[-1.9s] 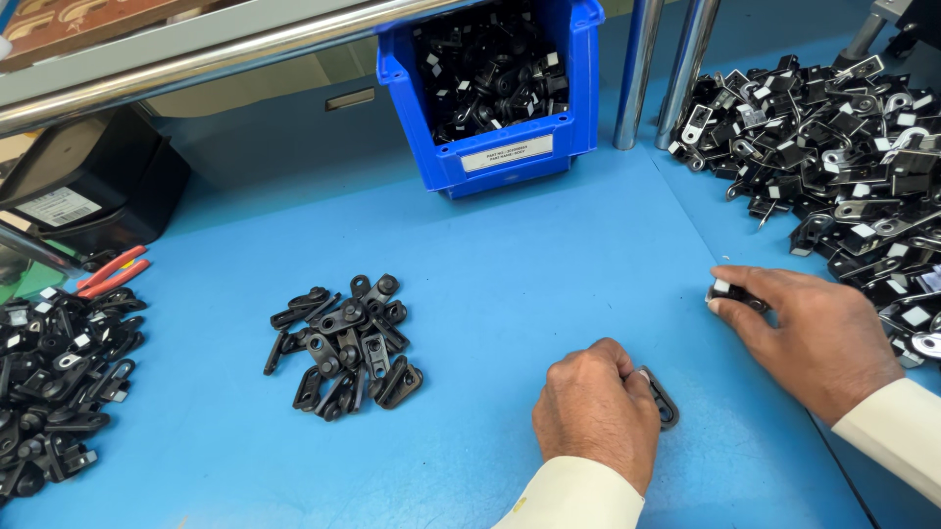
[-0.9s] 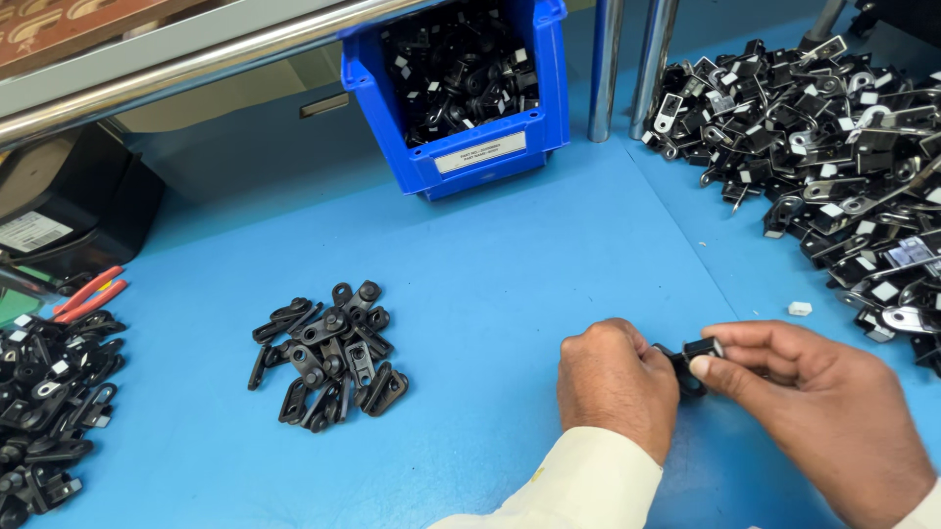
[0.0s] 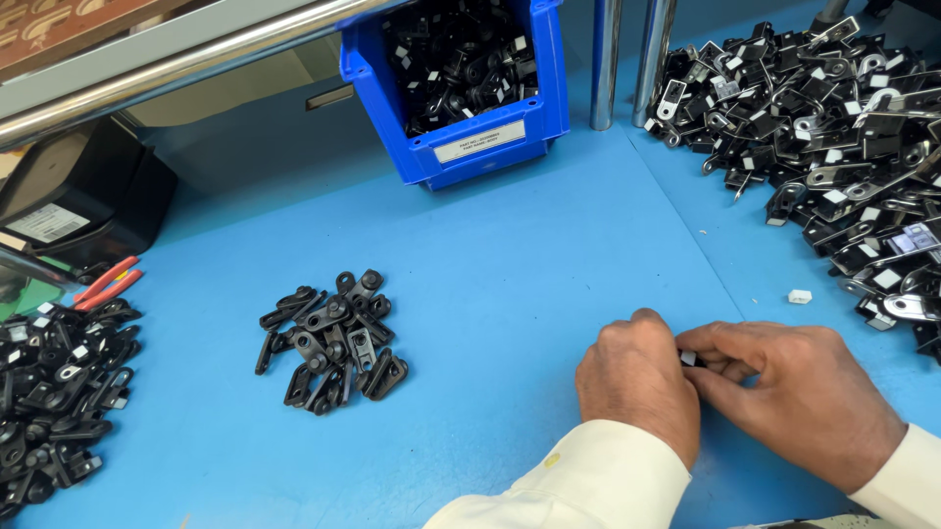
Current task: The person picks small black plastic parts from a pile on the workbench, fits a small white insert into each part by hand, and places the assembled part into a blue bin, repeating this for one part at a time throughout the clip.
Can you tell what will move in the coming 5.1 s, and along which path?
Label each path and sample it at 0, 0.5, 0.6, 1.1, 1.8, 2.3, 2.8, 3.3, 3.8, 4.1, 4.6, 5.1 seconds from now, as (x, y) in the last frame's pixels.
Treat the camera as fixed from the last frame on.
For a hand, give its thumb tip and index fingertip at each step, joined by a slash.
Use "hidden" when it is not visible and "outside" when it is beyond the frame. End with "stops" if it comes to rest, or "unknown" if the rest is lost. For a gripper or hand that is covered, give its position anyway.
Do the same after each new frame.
black oblong plastic cover: (672, 358) (668, 357) (668, 357) (678, 360) (661, 343) (677, 342) (669, 344) (681, 353) (680, 369) (666, 347) (645, 331) (651, 322)
black connector with metal tab and white insert: (691, 359) (682, 357) (681, 355) (684, 341) (668, 344) (671, 330) (675, 338) (680, 344) (686, 361) (665, 335) (643, 327) (645, 320)
left hand: (667, 370)/(655, 359) (659, 364)/(646, 365) (666, 371)/(648, 365) (667, 356)/(657, 333) (663, 366)/(636, 334) (690, 352)/(661, 317) (672, 357)/(666, 323) (674, 370)/(662, 317) (673, 382)/(674, 338) (667, 356)/(651, 308) (656, 342)/(631, 306) (655, 329)/(629, 307)
right hand: (696, 376)/(687, 344) (688, 372)/(672, 347) (683, 370)/(663, 346) (694, 347)/(689, 334) (678, 332)/(679, 327) (699, 330)/(696, 353) (710, 339)/(700, 353) (716, 316)/(696, 344) (701, 336)/(679, 352) (725, 333)/(695, 360) (687, 365)/(679, 336) (688, 343)/(677, 341)

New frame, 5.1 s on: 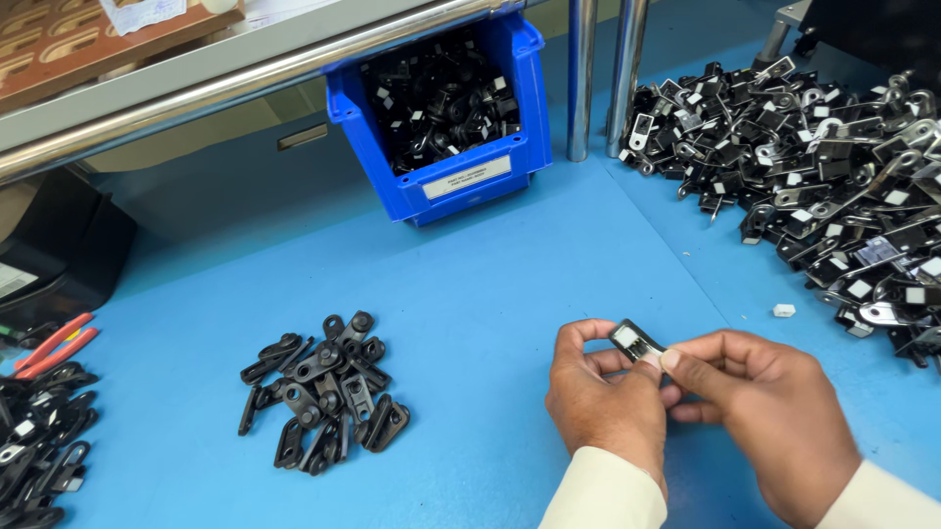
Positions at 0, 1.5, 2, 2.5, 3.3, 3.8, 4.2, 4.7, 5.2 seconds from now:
black connector with metal tab and white insert: (635, 344) (649, 338) (654, 341) (661, 346) hidden hidden hidden hidden hidden
black oblong plastic cover: hidden hidden hidden hidden hidden hidden hidden (590, 365) (618, 380)
left hand: (649, 352)/(621, 332) (627, 327)/(626, 343) (641, 337)/(627, 341) (657, 371)/(642, 347) (478, 390)/(473, 372) (379, 346)/(377, 323) (386, 339)/(378, 330) (586, 332)/(573, 344) (605, 367)/(600, 364)
right hand: (677, 363)/(666, 362) (698, 349)/(695, 324) (688, 359)/(673, 358) (703, 338)/(686, 346) (615, 288)/(611, 287) (821, 296)/(815, 286) (769, 235)/(762, 214) (750, 230)/(754, 210) (748, 238)/(725, 209)

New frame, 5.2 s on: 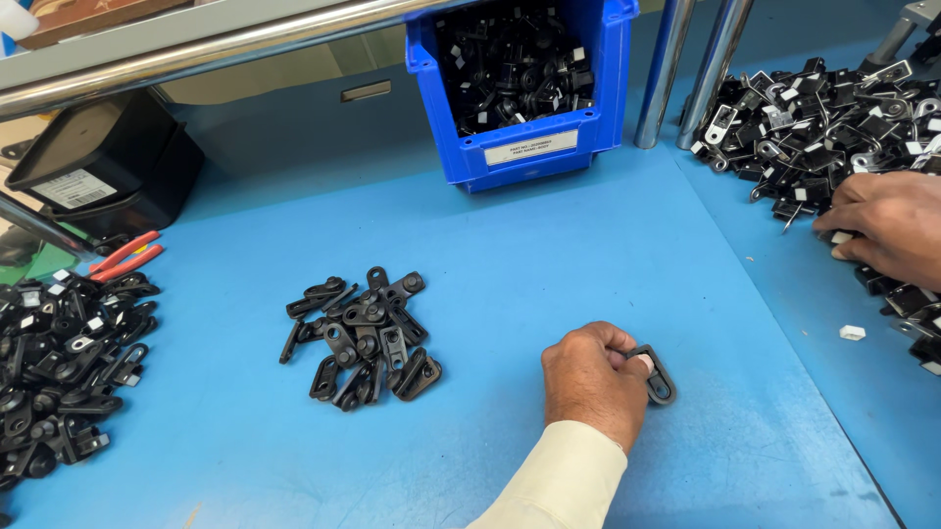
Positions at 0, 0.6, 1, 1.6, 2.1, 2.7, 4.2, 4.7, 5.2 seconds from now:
black oblong plastic cover: (654, 376) (656, 376) (660, 378) (706, 385) (682, 370) (695, 361) (671, 361) (704, 379) (684, 385)
black connector with metal tab and white insert: (841, 237) (741, 282) (726, 291) (728, 363) (716, 372) (723, 356) (701, 351) (718, 369) (698, 373)
left hand: (644, 361)/(638, 357) (638, 360)/(633, 355) (641, 358)/(638, 367) (676, 359)/(676, 377) (675, 369)/(667, 371) (692, 383)/(682, 374) (687, 383)/(666, 337) (716, 392)/(698, 348) (687, 393)/(682, 359)
right hand: (819, 255)/(799, 221) (742, 294)/(753, 268) (713, 305)/(729, 277) (722, 384)/(719, 360) (709, 398)/(701, 356) (710, 370)/(709, 357) (704, 347)/(695, 339) (721, 362)/(714, 387) (710, 392)/(706, 390)

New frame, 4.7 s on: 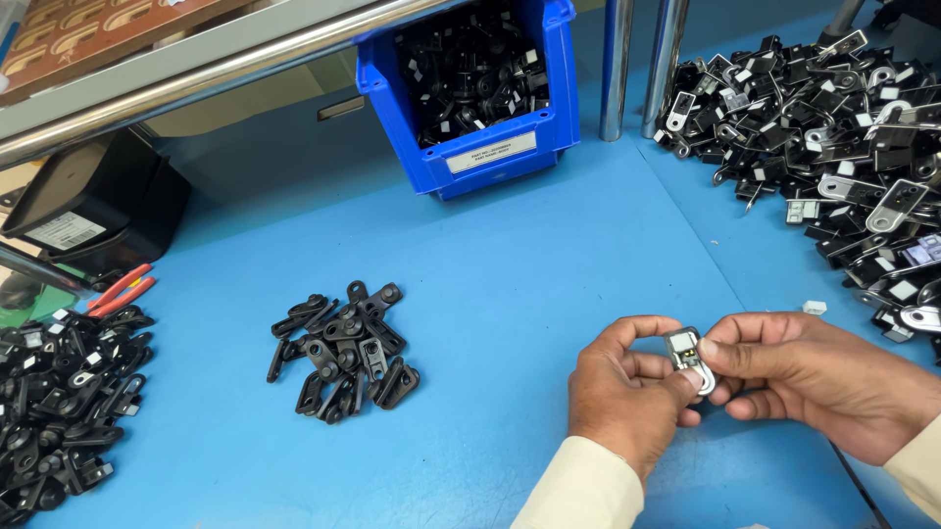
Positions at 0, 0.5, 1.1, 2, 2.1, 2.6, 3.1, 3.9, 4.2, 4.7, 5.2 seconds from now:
black oblong plastic cover: (690, 363) (669, 371) (681, 366) (680, 349) (678, 350) (683, 328) (695, 323) (699, 335) (703, 327) (702, 336) (699, 340)
black connector with metal tab and white insert: (687, 354) (667, 361) (677, 355) (681, 340) (678, 338) (679, 323) (685, 324) (693, 337) (701, 330) (699, 342) (691, 341)
left hand: (697, 376)/(679, 333) (670, 379)/(663, 345) (685, 378)/(673, 337) (683, 362)/(669, 324) (681, 360)/(666, 324) (695, 348)/(662, 317) (706, 328)/(662, 315) (709, 337)/(690, 320) (706, 334)/(688, 326) (729, 362)/(677, 321) (678, 345)/(675, 341)
right hand: (709, 345)/(705, 370) (697, 376)/(695, 374) (705, 354)/(695, 376) (705, 364)/(690, 380) (709, 355)/(698, 371) (728, 351)/(714, 360) (748, 346)/(724, 349) (743, 340)/(725, 345) (752, 336)/(727, 341) (745, 333)/(730, 326) (738, 315)/(723, 335)

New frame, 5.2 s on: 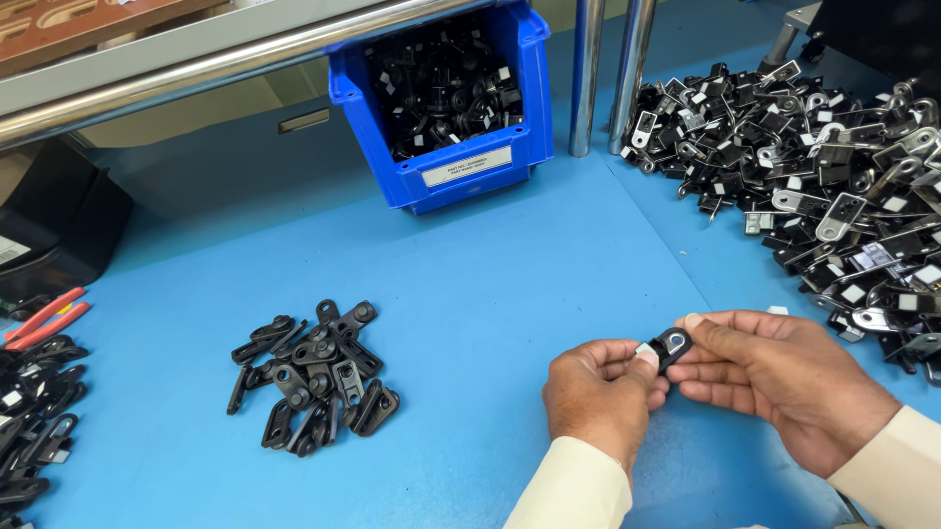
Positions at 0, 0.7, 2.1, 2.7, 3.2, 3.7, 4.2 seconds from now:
black oblong plastic cover: hidden hidden hidden (562, 364) (626, 355) (628, 378) (633, 389)
black connector with metal tab and white insert: hidden hidden hidden hidden (695, 317) (696, 333) (696, 363)
left hand: (650, 354)/(646, 351) (544, 404)/(543, 389) (366, 353)/(363, 323) (561, 356)/(554, 340) (603, 349)/(603, 350) (607, 359)/(593, 350) (623, 374)/(610, 364)
right hand: (701, 323)/(688, 342) (540, 201)/(537, 200) (806, 288)/(804, 272) (808, 277)/(813, 262) (695, 343)/(706, 322) (697, 352)/(699, 321) (696, 385)/(699, 345)

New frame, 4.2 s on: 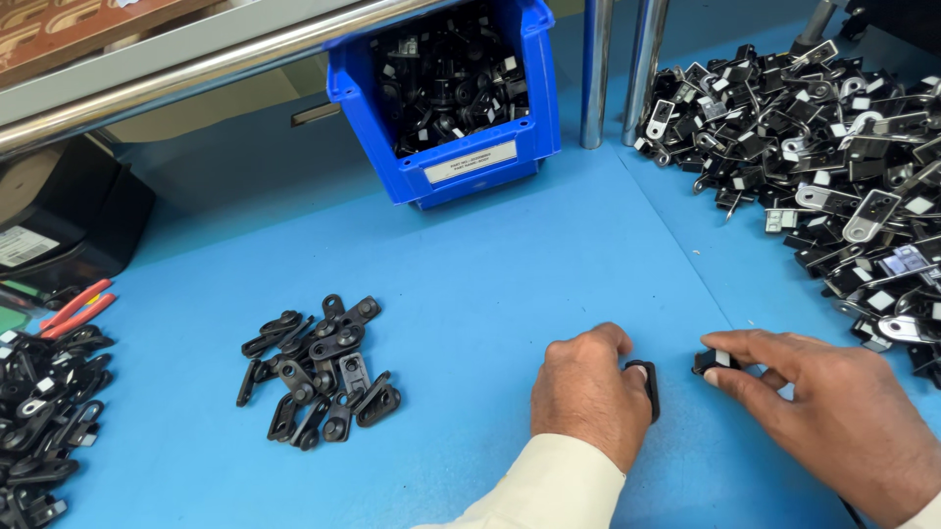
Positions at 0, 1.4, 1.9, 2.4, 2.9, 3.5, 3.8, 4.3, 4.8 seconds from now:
black oblong plastic cover: (645, 389) (681, 375) (685, 359) (670, 363) (657, 357) (666, 369) (657, 354) (649, 341) (676, 354)
black connector with metal tab and white insert: (715, 363) (699, 384) (697, 357) (681, 363) (662, 348) (668, 357) (651, 346) (645, 336) (676, 354)
left hand: (635, 374)/(622, 362) (659, 365)/(663, 373) (675, 381)/(669, 374) (669, 378)/(651, 355) (674, 374)/(651, 333) (671, 378)/(662, 340) (665, 371)/(643, 331) (658, 348)/(628, 320) (670, 355)/(631, 329)
right hand: (714, 385)/(718, 344) (701, 403)/(690, 369) (701, 365)/(699, 352) (708, 358)/(698, 356) (719, 355)/(711, 363) (702, 359)/(696, 371) (698, 371)/(688, 370) (688, 374)/(681, 356) (717, 354)/(709, 364)

